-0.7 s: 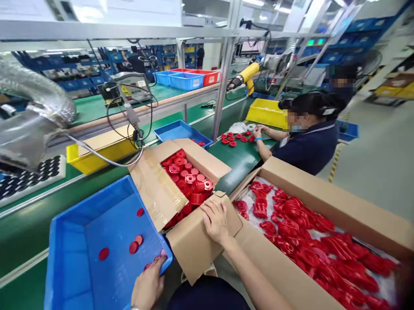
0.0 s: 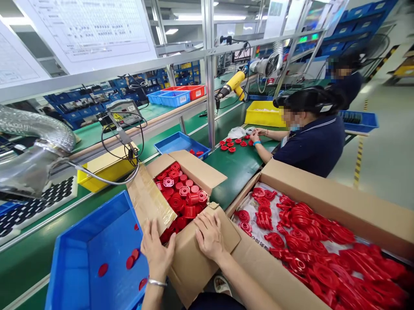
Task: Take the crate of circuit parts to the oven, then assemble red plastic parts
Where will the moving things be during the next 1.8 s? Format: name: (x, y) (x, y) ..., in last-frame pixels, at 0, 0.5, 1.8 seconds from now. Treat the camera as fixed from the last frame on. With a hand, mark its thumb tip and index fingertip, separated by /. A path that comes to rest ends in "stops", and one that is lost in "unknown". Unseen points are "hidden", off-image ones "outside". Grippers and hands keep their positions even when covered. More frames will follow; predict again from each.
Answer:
left hand: (170, 232)/(153, 220) (194, 244)/(191, 229) (189, 224)/(177, 213)
right hand: (198, 230)/(194, 220) (201, 230)/(198, 220) (199, 208)/(198, 198)

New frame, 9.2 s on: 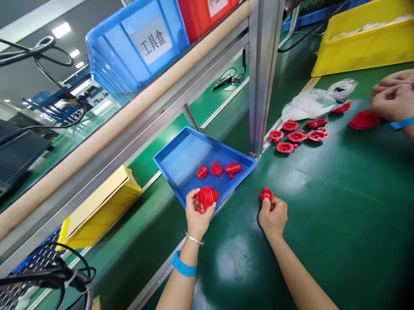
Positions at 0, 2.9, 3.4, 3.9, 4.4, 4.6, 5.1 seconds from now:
red plastic lid with spout: (267, 195) outside outside outside hidden hidden hidden
assembled red plastic cup with lid: (207, 197) hidden (216, 188) stops
right hand: (266, 199)/(269, 202) outside outside outside unknown

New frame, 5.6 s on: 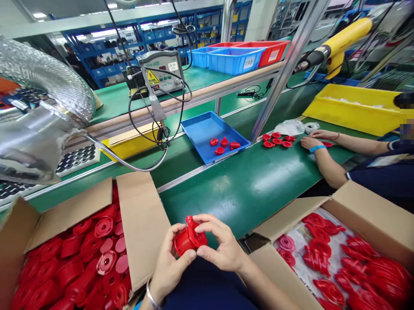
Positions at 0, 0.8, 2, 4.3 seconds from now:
red plastic lid with spout: (196, 234) (192, 232) (193, 247) hidden
left hand: (193, 249)/(185, 226) (191, 254)/(179, 230) (184, 251)/(186, 232) unknown
right hand: (201, 253)/(196, 231) (199, 251)/(195, 221) (201, 256)/(189, 242) (222, 152)/(212, 152)

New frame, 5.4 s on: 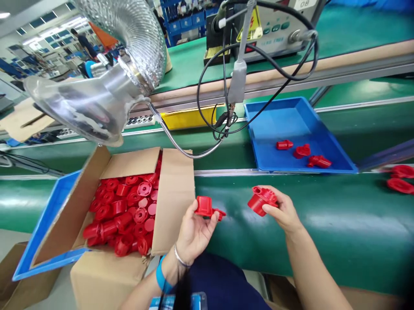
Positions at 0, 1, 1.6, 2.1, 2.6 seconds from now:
red plastic lid with spout: (219, 214) (225, 210) (249, 234) (222, 252) (214, 258)
red plastic cup: (204, 206) (218, 234) (195, 235) (198, 242) (195, 249)
assembled red plastic cup with lid: (261, 201) (275, 159) stops
left hand: (198, 200)/(207, 203) (218, 248)/(227, 223) (188, 236)/(198, 221) (190, 239)/(199, 221) (195, 251)/(200, 236)
right hand: (260, 204)/(256, 189) (258, 174)/(262, 159) (264, 254)/(243, 218) (226, 280)/(224, 232) (213, 276)/(215, 242)

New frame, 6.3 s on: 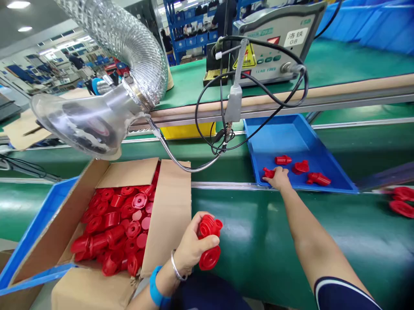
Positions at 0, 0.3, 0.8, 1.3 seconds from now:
red plastic lid with spout: (210, 227) (208, 230) (207, 234) (212, 270)
left hand: (218, 238)/(212, 220) (219, 242)/(207, 232) (212, 243)/(202, 230) unknown

